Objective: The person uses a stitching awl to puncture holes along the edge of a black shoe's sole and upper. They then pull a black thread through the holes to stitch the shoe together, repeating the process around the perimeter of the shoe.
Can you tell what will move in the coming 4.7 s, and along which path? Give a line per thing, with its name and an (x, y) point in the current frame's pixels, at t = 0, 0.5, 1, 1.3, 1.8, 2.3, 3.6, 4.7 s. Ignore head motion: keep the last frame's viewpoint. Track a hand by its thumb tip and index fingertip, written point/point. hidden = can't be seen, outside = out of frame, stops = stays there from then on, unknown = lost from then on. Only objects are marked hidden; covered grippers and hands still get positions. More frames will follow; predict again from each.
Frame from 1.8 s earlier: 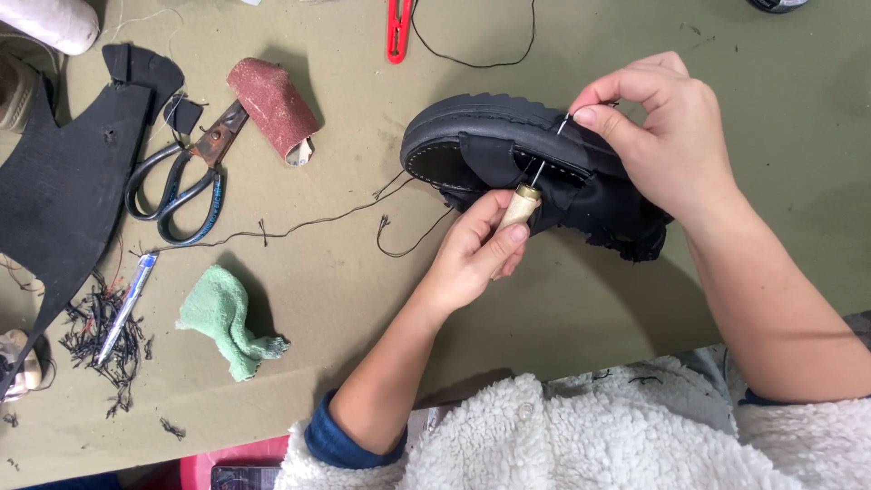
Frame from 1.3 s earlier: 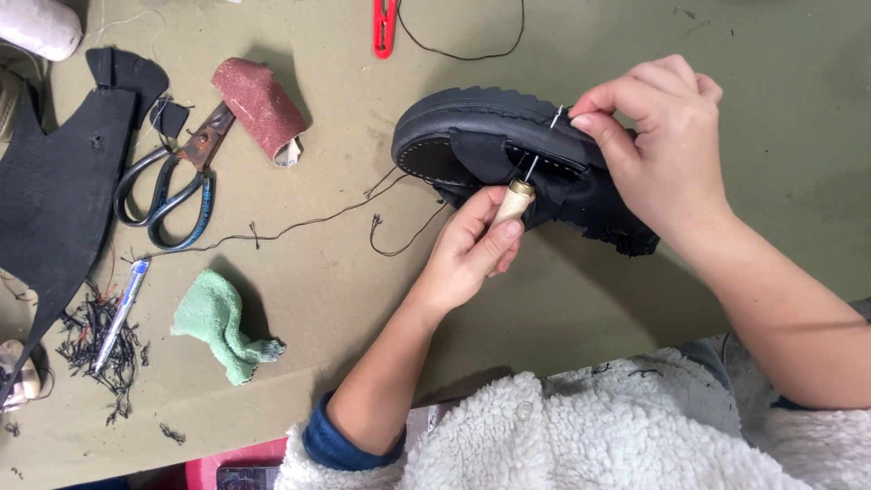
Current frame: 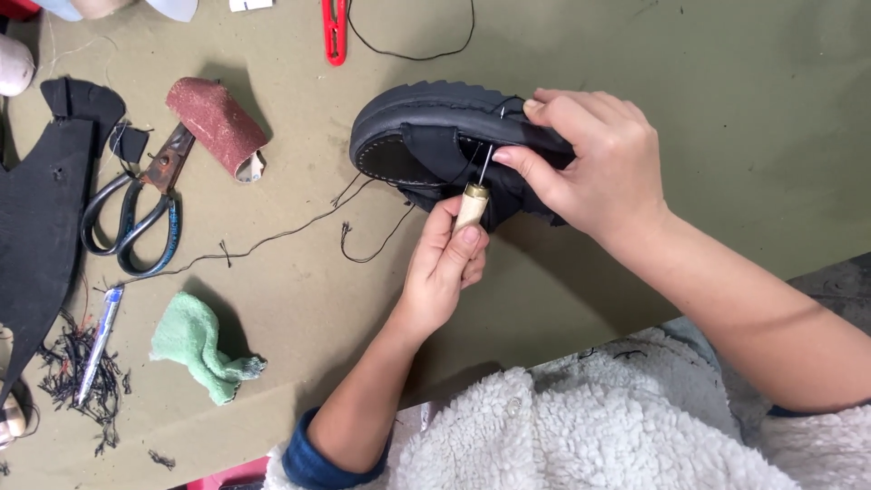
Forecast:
black sandal: (456, 147) (458, 150) (468, 134) (469, 131) (471, 136) (466, 141) stops
wooden-handled stitching awl: (474, 201) (473, 206) (473, 223) (462, 220) (447, 211) (424, 198) stops
black stitching thread: (509, 103) (506, 105) (496, 129) (483, 128) (473, 126) (479, 134) (482, 137) (480, 143)
left hand: (473, 231)/(483, 212) (472, 233)/(482, 216) (479, 247)/(478, 231) (468, 244)/(468, 224) (451, 232)/(445, 208) (418, 224)/(419, 186) (419, 224)/(430, 193) (415, 224)/(423, 195)
right hand: (501, 147)/(534, 121) (498, 141)/(534, 118) (507, 121)/(536, 97) (510, 115)/(531, 84) (506, 122)/(529, 83) (499, 121)/(530, 97) (497, 132)/(529, 104) (497, 135)/(529, 108)

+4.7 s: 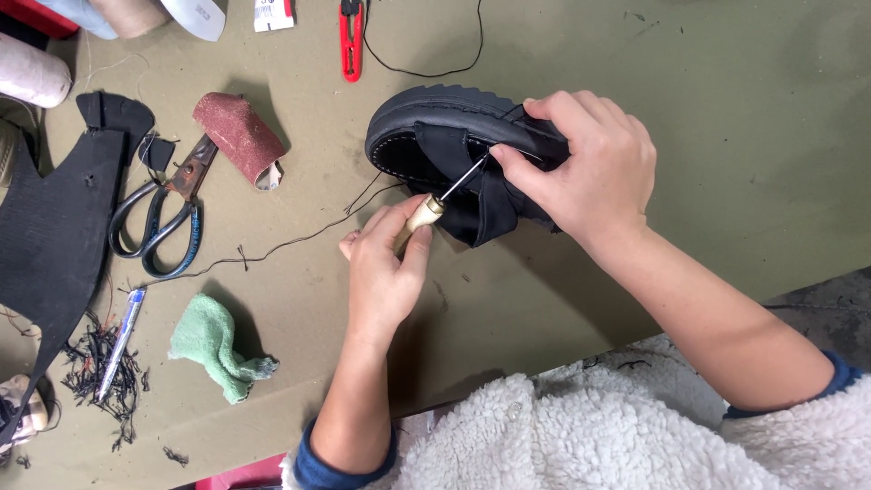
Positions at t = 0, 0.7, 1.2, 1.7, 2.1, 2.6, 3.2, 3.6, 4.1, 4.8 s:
black sandal: (470, 158) (469, 159) (471, 163) (485, 183) (479, 184) (494, 174) (499, 151) (492, 154) (496, 153) (498, 161)
wooden-handled stitching awl: (427, 211) (430, 215) (222, 303) (144, 322) (340, 165) (359, 160) (361, 150) (359, 149) (363, 150) (368, 153)
black stitching thread: (486, 155) (492, 161) (337, 235) (381, 273) (520, 160) (524, 114) (508, 86) (523, 87) (506, 72) (521, 86)
left hand: (423, 231)/(431, 204) (426, 234)/(436, 205) (245, 321)/(231, 275) (217, 322)/(205, 327) (369, 160)/(366, 123) (385, 154)/(365, 113) (396, 143)/(375, 111) (396, 142)/(373, 110) (399, 143)/(375, 112) (405, 150)/(357, 109)
right hand: (502, 148)/(532, 122) (502, 149)/(531, 124) (508, 158)/(539, 125) (508, 192)/(575, 114) (522, 191)/(554, 141) (535, 134)/(536, 117) (510, 105)/(513, 99) (544, 66)/(543, 76) (512, 64)/(518, 68) (522, 70)/(535, 74)

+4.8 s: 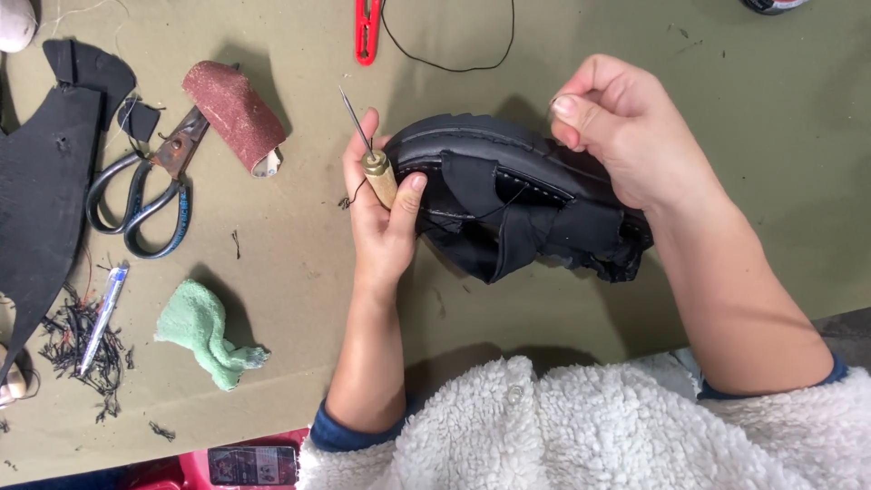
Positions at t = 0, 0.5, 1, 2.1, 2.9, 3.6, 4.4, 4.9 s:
wooden-handled stitching awl: (378, 171) (379, 176) (377, 172) (373, 172) (375, 186) (375, 179) (374, 172) (234, 268)
black stitching thread: (550, 120) (553, 129) (545, 129) (562, 108) (538, 141) (682, 159) (746, 162) (513, 243)
left hand: (419, 175)/(369, 119) (421, 180)/(377, 126) (418, 178)/(372, 125) (416, 178)/(373, 125) (421, 191)/(379, 131) (420, 183)/(378, 130) (415, 177)/(363, 119) (263, 245)/(252, 232)
right hand: (554, 104)/(567, 111) (563, 108)/(577, 117) (581, 140)/(571, 151) (568, 122)/(577, 122) (559, 169)/(515, 104) outside (543, 211)/(561, 149) (544, 215)/(566, 164)

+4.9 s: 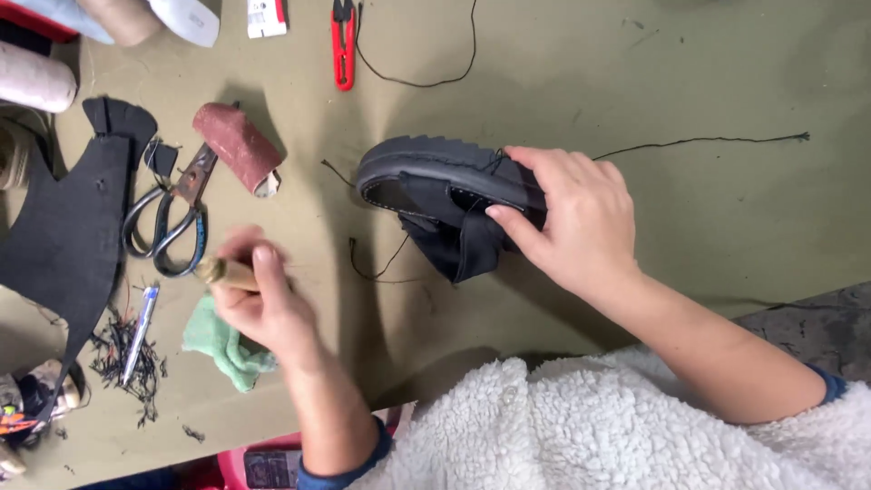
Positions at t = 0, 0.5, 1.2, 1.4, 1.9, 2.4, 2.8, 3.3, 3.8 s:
black sandal: (460, 199) (463, 199) (459, 197) (457, 197) (461, 222) (449, 233) stops
wooden-handled stitching awl: (223, 274) (360, 322) (330, 341) (319, 338) (285, 335) (233, 324) (242, 331) (235, 330) (265, 308)
black stitching thread: (442, 229) (434, 250) (415, 262) (410, 262) (400, 269) (378, 286) (384, 291) (373, 286) (395, 271)
left hand: (248, 252)/(238, 242) (375, 325)/(377, 306) (347, 336)/(351, 326) (337, 332)/(341, 324) (300, 325)/(301, 319) (263, 317)/(263, 327) (286, 318)/(275, 321) (274, 317)/(272, 320) (301, 299)/(297, 303)
right hand: (495, 206)/(512, 158) (500, 206)/(514, 158) (498, 199)/(513, 155) (498, 198)/(513, 157) (486, 233)/(508, 193) (474, 248)/(492, 207) (475, 245)/(494, 206) (472, 237)/(493, 198) (473, 235)/(494, 198)

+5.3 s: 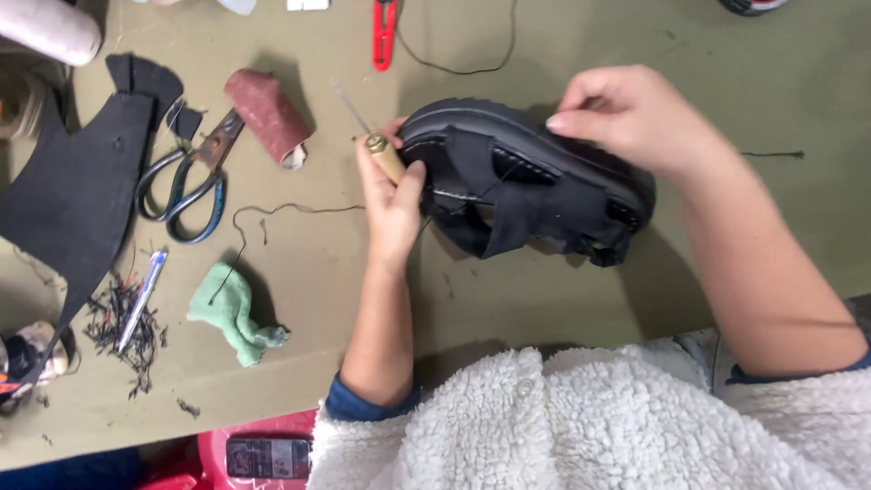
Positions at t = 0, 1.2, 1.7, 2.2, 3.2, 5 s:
black sandal: (524, 180) (509, 166) (496, 163) (487, 157) (478, 157) (504, 164)
wooden-handled stitching awl: (381, 151) (389, 180) (407, 267) (463, 224) (462, 229) hidden
black stitching thread: (542, 133) (318, 217) (362, 229) (396, 250) (385, 252) (458, 255)
left hand: (418, 166)/(396, 149) (415, 185)/(380, 144) (436, 256)/(435, 261) (478, 219)/(476, 196) (476, 221)/(478, 232) (407, 346)/(389, 298)
right hand: (553, 122)/(563, 132) (546, 172)/(577, 111) (544, 166)/(545, 130) (536, 153)/(539, 120) (531, 138)/(533, 113) (547, 143)/(544, 112)

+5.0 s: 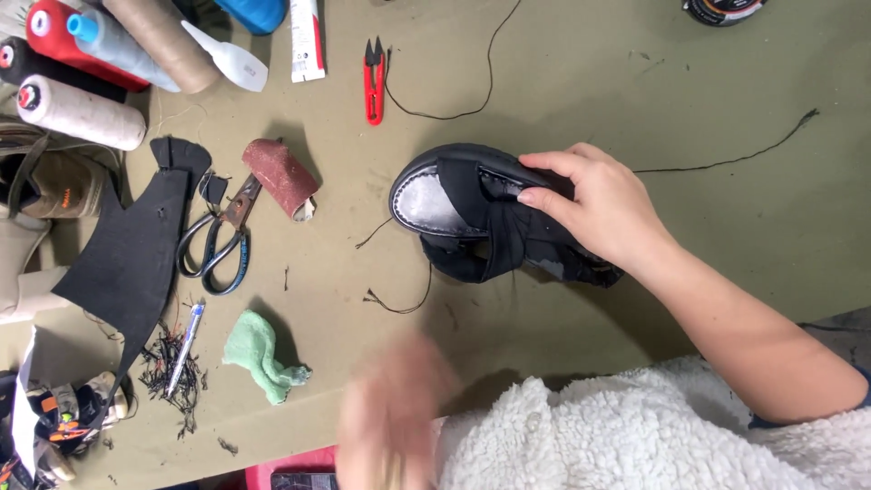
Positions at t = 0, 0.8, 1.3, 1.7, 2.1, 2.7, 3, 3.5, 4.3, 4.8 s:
black sandal: (490, 212) (479, 198) stops
wooden-handled stitching awl: hidden (377, 288) (345, 255) (320, 255) (301, 265) (393, 209) (399, 197) (391, 187) (373, 186) (365, 196)
black stitching thread: (446, 306) (435, 267) (412, 272) (391, 272) (387, 269) (425, 255) (427, 254) (421, 252) (399, 252) (395, 253)
left hand: (407, 396)/(381, 355) (379, 294)/(374, 264) (365, 259)/(348, 225) (346, 245)/(324, 228) (320, 247)/(300, 240) (390, 227)/(387, 205) (389, 211)/(394, 190) (372, 202)/(389, 186) (341, 205)/(374, 187) (334, 215)/(365, 199)
right hand: (527, 190)/(524, 159) (470, 160)/(474, 138) (480, 155)/(472, 140) (475, 157)/(472, 140) (473, 160)/(473, 141) stops

